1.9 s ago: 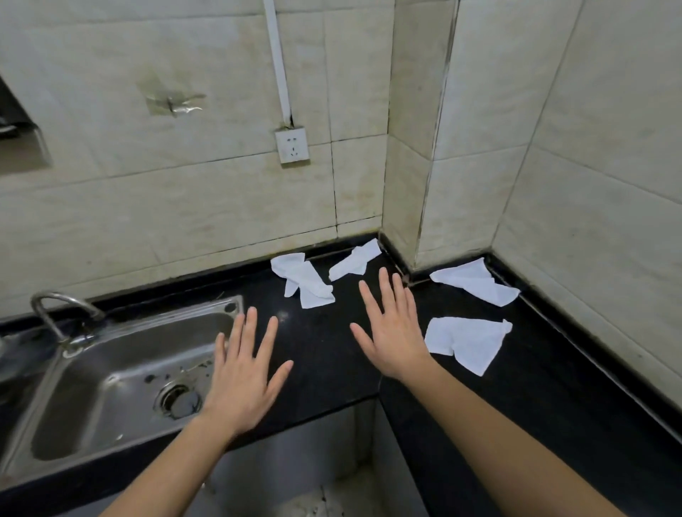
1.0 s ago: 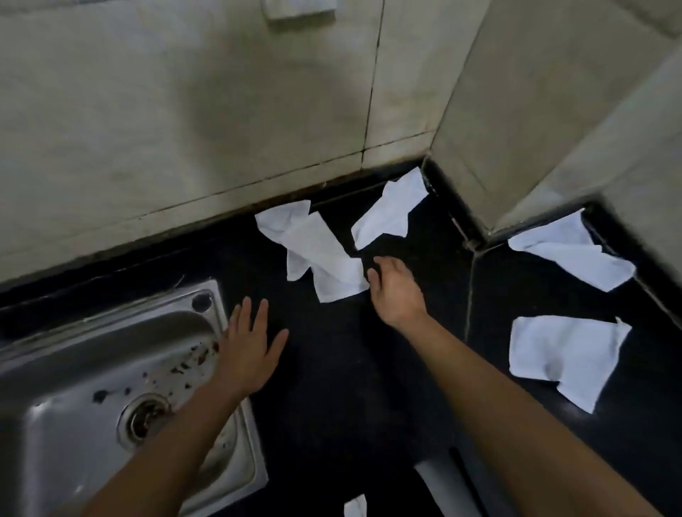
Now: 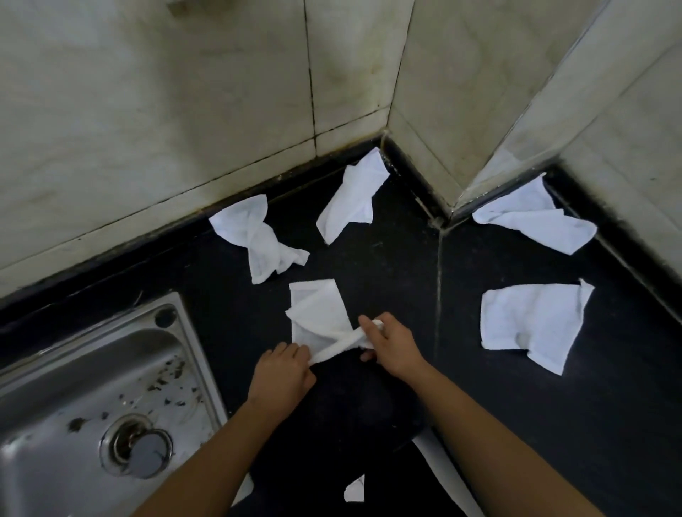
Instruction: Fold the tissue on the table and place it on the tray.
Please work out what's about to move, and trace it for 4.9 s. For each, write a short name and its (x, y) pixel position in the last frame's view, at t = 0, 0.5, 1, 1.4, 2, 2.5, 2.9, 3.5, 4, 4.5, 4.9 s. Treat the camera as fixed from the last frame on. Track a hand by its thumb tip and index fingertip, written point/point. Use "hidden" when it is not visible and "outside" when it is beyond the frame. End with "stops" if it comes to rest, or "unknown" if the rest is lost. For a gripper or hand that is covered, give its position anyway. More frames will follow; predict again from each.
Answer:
white tissue cloth: (323, 319) (325, 350) (346, 278) (336, 369) (330, 353) (329, 343) (329, 344) (327, 345) (334, 342) stops
left hand: (300, 392)/(298, 380) (283, 345)/(269, 343) (275, 311)/(278, 297) (286, 460)/(288, 454) (269, 371)/(267, 365) (267, 333)/(265, 327) (267, 335)/(265, 329) (312, 358)/(296, 323) (338, 363)/(320, 321) stops
right hand: (360, 318)/(368, 333) (377, 328)/(377, 329) (418, 303)/(415, 300) (413, 418)/(399, 413) (387, 349)/(386, 342) (378, 313)/(378, 303) (377, 312)/(378, 303) (345, 353)/(352, 311) (379, 336)/(395, 325) (378, 341)/(387, 344) (375, 342)/(379, 345)

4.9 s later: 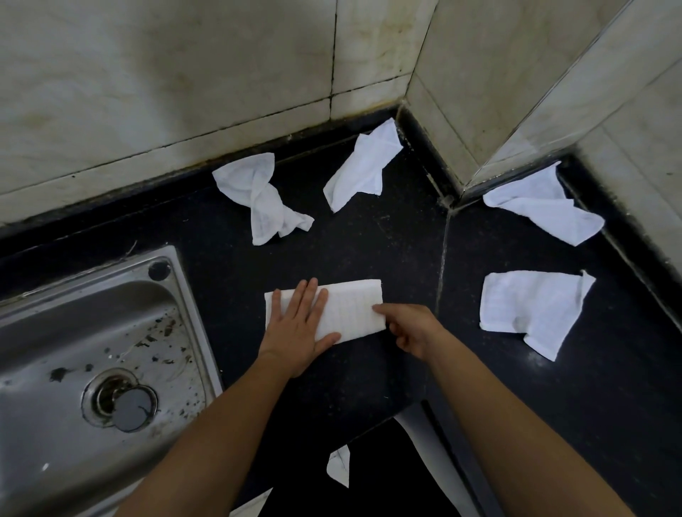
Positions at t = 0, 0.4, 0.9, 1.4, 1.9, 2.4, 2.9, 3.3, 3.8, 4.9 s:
white tissue cloth: (335, 310) (314, 315) (293, 305) (300, 318) (295, 318) (296, 318) (303, 314) (328, 296) (432, 372) hidden
left hand: (336, 331)/(320, 286) (269, 302)/(250, 289) (237, 315)/(256, 316) (286, 337)/(277, 294) (279, 342)/(274, 294) (276, 344)/(273, 295) (272, 336)/(250, 298) (291, 292)/(275, 283) (429, 349)/(432, 334) unknown
right hand: (375, 312)/(379, 317) (347, 298)/(350, 289) (270, 324)/(276, 308) (320, 329)/(312, 296) (316, 336)/(312, 291) (313, 304)/(331, 286) (318, 298)/(320, 298) (331, 280)/(331, 276) (483, 359)/(451, 356) unknown

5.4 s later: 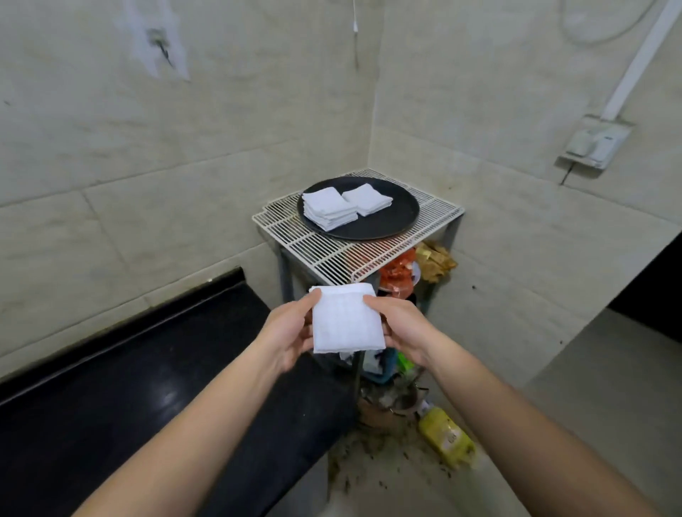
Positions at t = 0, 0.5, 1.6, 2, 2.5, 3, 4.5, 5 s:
white tissue cloth: (346, 319) (386, 212) (371, 189) (378, 181) hidden hidden hidden hidden
left hand: (320, 291)/(326, 302) (365, 206)/(365, 208) (353, 193)/(341, 186) (342, 159)/(319, 137) (151, 323)/(54, 312) unknown
right hand: (365, 299)/(359, 303) (396, 207)/(392, 208) (383, 185)/(378, 177) (368, 148)/(367, 132) (200, 263)/(176, 211) unknown

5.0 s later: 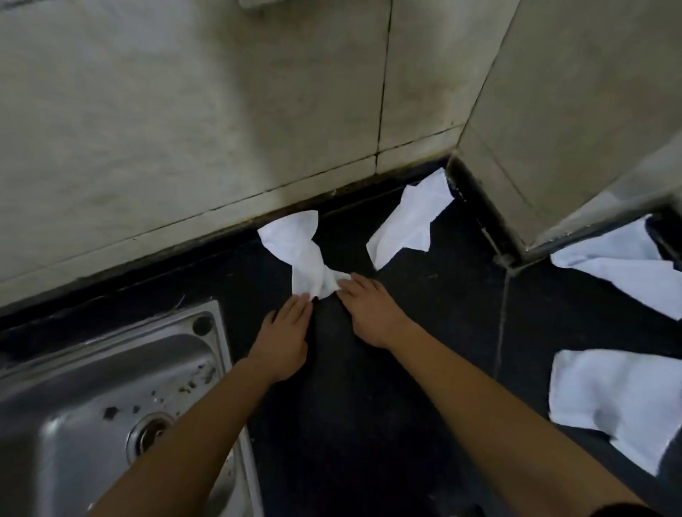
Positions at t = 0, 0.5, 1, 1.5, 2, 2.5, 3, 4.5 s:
white tissue cloth: (304, 255) (340, 304) (386, 307) (368, 336) (359, 427) (362, 390) (354, 395) (360, 394)
left hand: (298, 341)/(308, 301) (297, 331)/(300, 320) (297, 273)/(302, 276) (284, 393)/(292, 386) (288, 503)/(297, 494) (295, 375)/(294, 366) (322, 398)/(316, 361) (349, 390)/(338, 348)
right hand: (356, 317)/(343, 297) (405, 323)/(394, 314) (485, 288)/(493, 288) (455, 397)/(451, 399) (431, 499)/(426, 487) (417, 374)/(419, 365) (382, 394)/(387, 356) (401, 390)/(399, 385)

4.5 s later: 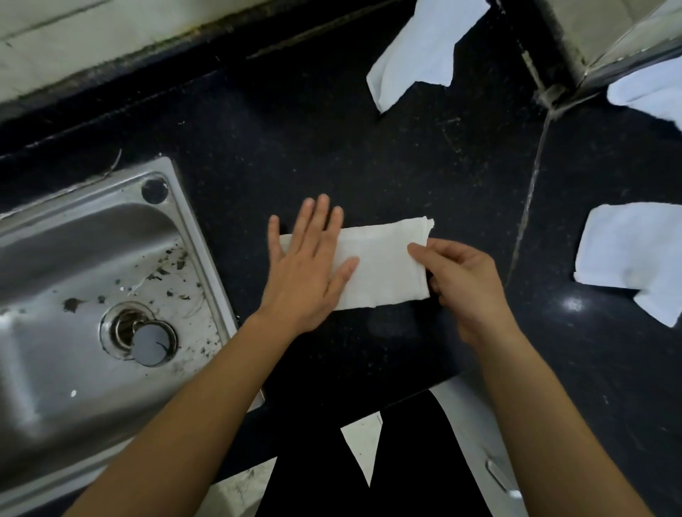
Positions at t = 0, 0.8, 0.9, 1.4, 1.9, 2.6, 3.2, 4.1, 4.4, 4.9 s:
white tissue cloth: (360, 263) (309, 273) (310, 271) (321, 270) (321, 273) (465, 304) outside hidden hidden hidden
left hand: (349, 253)/(333, 207) (242, 247)/(228, 215) (267, 258)/(255, 218) (298, 271)/(282, 229) (297, 274)/(279, 230) (421, 260)/(466, 266) outside unknown
right hand: (415, 247)/(412, 244) (339, 261)/(337, 239) (341, 261)/(345, 227) (330, 266)/(353, 222) (340, 260)/(343, 267) (544, 329)/(511, 289) outside unknown

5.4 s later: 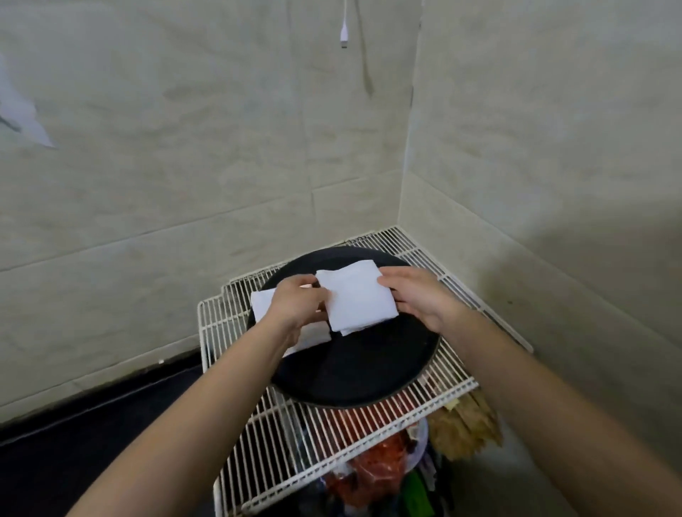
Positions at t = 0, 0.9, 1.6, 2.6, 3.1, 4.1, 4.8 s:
left hand: (328, 301)/(327, 289) (291, 250)/(275, 242) outside unknown
right hand: (380, 281)/(373, 274) (374, 244)/(375, 232) outside unknown

